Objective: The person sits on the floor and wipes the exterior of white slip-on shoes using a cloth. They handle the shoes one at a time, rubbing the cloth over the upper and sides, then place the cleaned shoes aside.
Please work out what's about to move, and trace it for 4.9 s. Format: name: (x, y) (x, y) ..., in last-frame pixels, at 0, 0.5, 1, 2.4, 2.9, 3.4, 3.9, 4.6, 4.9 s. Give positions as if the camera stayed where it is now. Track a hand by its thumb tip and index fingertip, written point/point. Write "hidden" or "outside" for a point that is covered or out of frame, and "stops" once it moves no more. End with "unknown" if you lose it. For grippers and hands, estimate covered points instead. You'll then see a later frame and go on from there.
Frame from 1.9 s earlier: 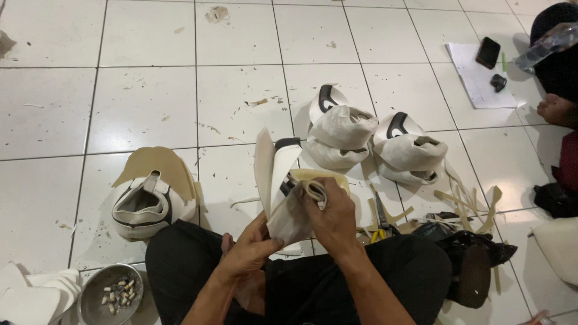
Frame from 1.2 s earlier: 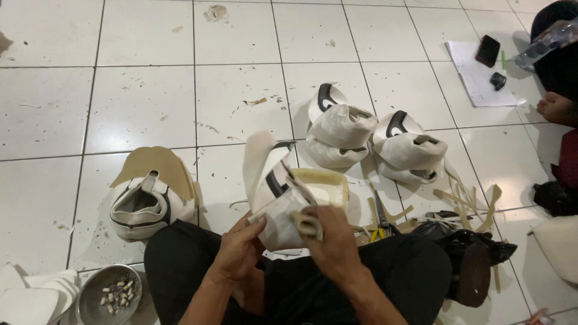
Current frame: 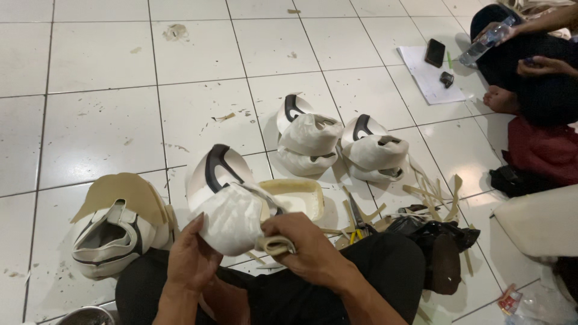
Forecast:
white shoe upper with folded white lining: (228, 203) (228, 159) (243, 142) stops
white shoe upper with tan toe lining: (117, 226) (117, 226) (117, 226) (117, 226) (117, 226) (119, 216) (112, 219) (247, 270) (255, 251)
folded tan wiping cloth: (275, 245) (249, 169) (247, 193) (294, 243) (294, 237) (301, 234) (299, 237) (291, 281) (287, 243)
left hand: (201, 220)/(214, 207) (183, 221)/(205, 212) (202, 225)/(207, 213) (209, 238)/(209, 231) (201, 235)/(209, 228) (123, 261)/(108, 247) (78, 274)/(63, 272) (219, 289)/(203, 253) (266, 298)/(258, 272)
right hand: (267, 253)/(265, 244) (248, 179)/(246, 170) (239, 200)/(245, 195) (293, 252)/(294, 242) (295, 247)/(297, 236) (299, 240)/(301, 236) (298, 245)/(297, 235) (279, 302)/(277, 287) (282, 253)/(281, 237)

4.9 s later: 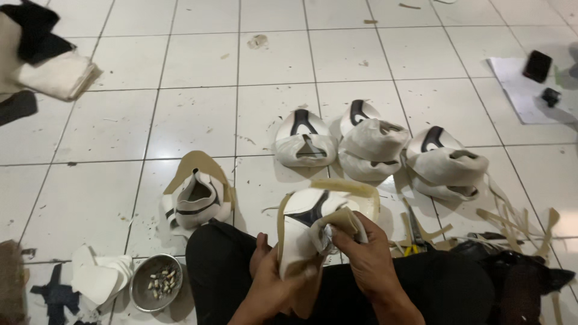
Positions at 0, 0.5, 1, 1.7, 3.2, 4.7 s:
white shoe upper with tan toe lining: (305, 237) (273, 245) (291, 242) (293, 239) (300, 244) (307, 253)
folded tan wiping cloth: (338, 227) (361, 206) (356, 200) (368, 197) (339, 230) (307, 220)
left hand: (311, 275)/(306, 253) (271, 250)/(274, 241) (286, 240)/(289, 233) (291, 229)/(294, 225) (292, 251)/(299, 226) (298, 258)/(305, 225)
right hand: (332, 236)/(333, 221) (361, 214)/(363, 211) (353, 212)/(357, 214) (365, 207)/(364, 199) (328, 240)/(329, 226) (312, 226)/(309, 211)

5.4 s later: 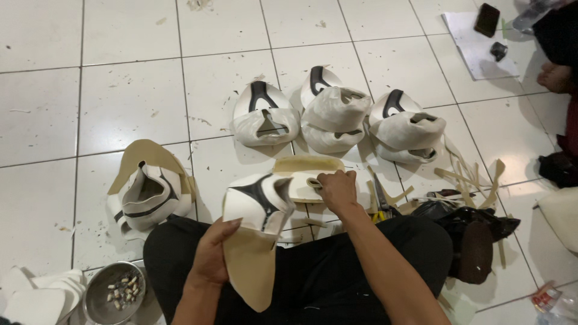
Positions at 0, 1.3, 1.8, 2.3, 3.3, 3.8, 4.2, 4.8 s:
white shoe upper with tan toe lining: (255, 233) (266, 242) (266, 243) (255, 238) (261, 226) (264, 227) (268, 230) (263, 227)
folded tan wiping cloth: (316, 184) (305, 213) (284, 233) (318, 164) (338, 169) (317, 219) (288, 234) (276, 236)
left hand: (238, 227)/(246, 221) (255, 220)/(258, 225) (255, 220)/(264, 214) (239, 222)/(250, 215) (250, 206)/(242, 206) (251, 208)/(262, 208) (259, 210)/(274, 220) (258, 207)/(263, 218)
right hand: (321, 192)/(323, 194) (297, 229)/(295, 216) (283, 239)/(277, 227) (310, 173)/(313, 166) (330, 178)/(332, 168) (305, 226)/(304, 210) (289, 238)/(284, 224) (282, 233)/(275, 216)

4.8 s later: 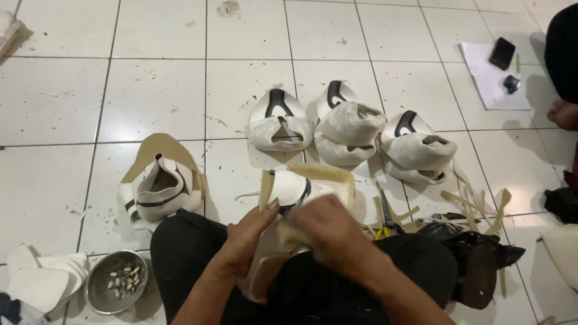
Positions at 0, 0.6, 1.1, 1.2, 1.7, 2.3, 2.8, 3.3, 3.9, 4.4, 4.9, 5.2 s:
white shoe upper with tan toe lining: (278, 226) (255, 189) (280, 197) (283, 198) (281, 207) (284, 214) (289, 219) (264, 203) (280, 203) (280, 209) (287, 212) (287, 208)
folded tan wiping cloth: (293, 235) (321, 187) (349, 182) (352, 190) (316, 232) (307, 231) (320, 187) (319, 188) (346, 198) (317, 236) (305, 248) (297, 257)
left hand: (276, 205)/(278, 217) (243, 186)/(247, 188) (273, 185)/(280, 193) (275, 186)/(281, 195) (274, 194)/(282, 198) (281, 199)/(293, 209) (287, 199)/(293, 212) (258, 190)/(259, 196) (276, 199)/(278, 200) (275, 206)/(279, 207) (281, 208)/(286, 212) (286, 207)/(287, 210)
right hand: (298, 232)/(293, 216) (327, 196)/(325, 191) (344, 187)/(345, 180) (340, 195)/(343, 187) (313, 234)/(308, 223) (306, 235)/(302, 220) (311, 195)/(314, 181) (326, 198)/(324, 192) (333, 205)/(336, 195) (312, 236)/(312, 224) (311, 247)/(304, 234) (308, 250)/(291, 237)

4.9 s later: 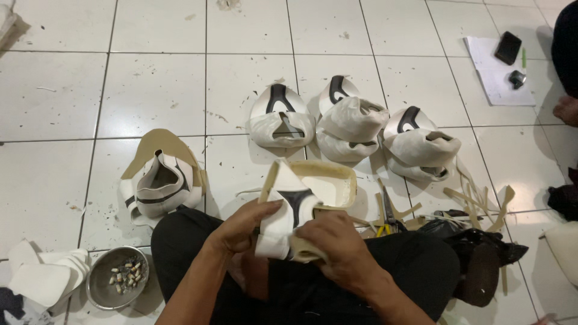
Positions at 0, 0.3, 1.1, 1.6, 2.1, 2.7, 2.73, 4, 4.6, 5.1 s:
white shoe upper with tan toe lining: (287, 212) (288, 208) (254, 199) (267, 195) (273, 199) (276, 207) (277, 207) (279, 197) stops
folded tan wiping cloth: (306, 249) (297, 258) (326, 187) (335, 179) (314, 219) (323, 214) (323, 211) (302, 217) (318, 200) (312, 211)
left hand: (282, 208)/(286, 212) (287, 207)/(287, 209) (250, 215)/(254, 205) (264, 210)/(272, 203) (270, 217)/(276, 215) (275, 237)/(275, 215) (276, 237)/(277, 215) (293, 244)/(295, 216) (295, 244)/(298, 219) (285, 236)/(288, 215)
right hand: (312, 247)/(305, 235) (309, 251)/(292, 238) (329, 197)/(327, 190) (328, 188)/(329, 180) (309, 226)/(307, 212) (310, 222)/(312, 209) (312, 220)/(313, 206) (292, 227)/(291, 213) (306, 207)/(308, 200) (307, 219)/(307, 206)

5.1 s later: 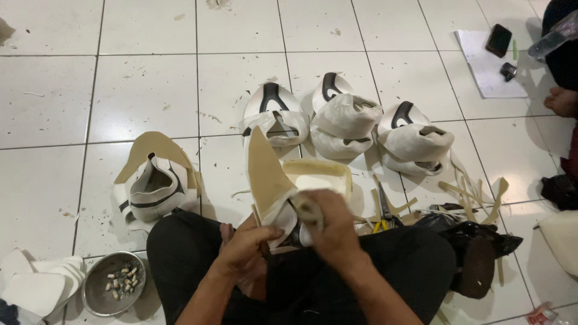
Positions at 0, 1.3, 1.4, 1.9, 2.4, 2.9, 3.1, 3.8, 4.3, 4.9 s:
folded tan wiping cloth: (306, 210) (332, 194) (318, 222) (289, 261) (287, 268) (305, 203) (292, 247) (330, 199) (284, 246) (331, 201)
left hand: (281, 237)/(283, 215) (261, 212)/(271, 208) (264, 213)/(273, 210) (262, 212)/(271, 212) (264, 214)/(273, 212) (264, 209)/(275, 206) (259, 207)/(269, 204) (263, 221)/(274, 211) (264, 212)/(273, 212) (256, 221)/(274, 208)
right hand: (301, 218)/(300, 206) (319, 205)/(319, 192) (311, 227)/(302, 216) (311, 265)/(284, 252) (301, 273)/(279, 259) (303, 215)/(300, 201) (298, 257)/(285, 244) (314, 208)/(317, 198) (290, 250)/(282, 236) (317, 208)/(321, 198)

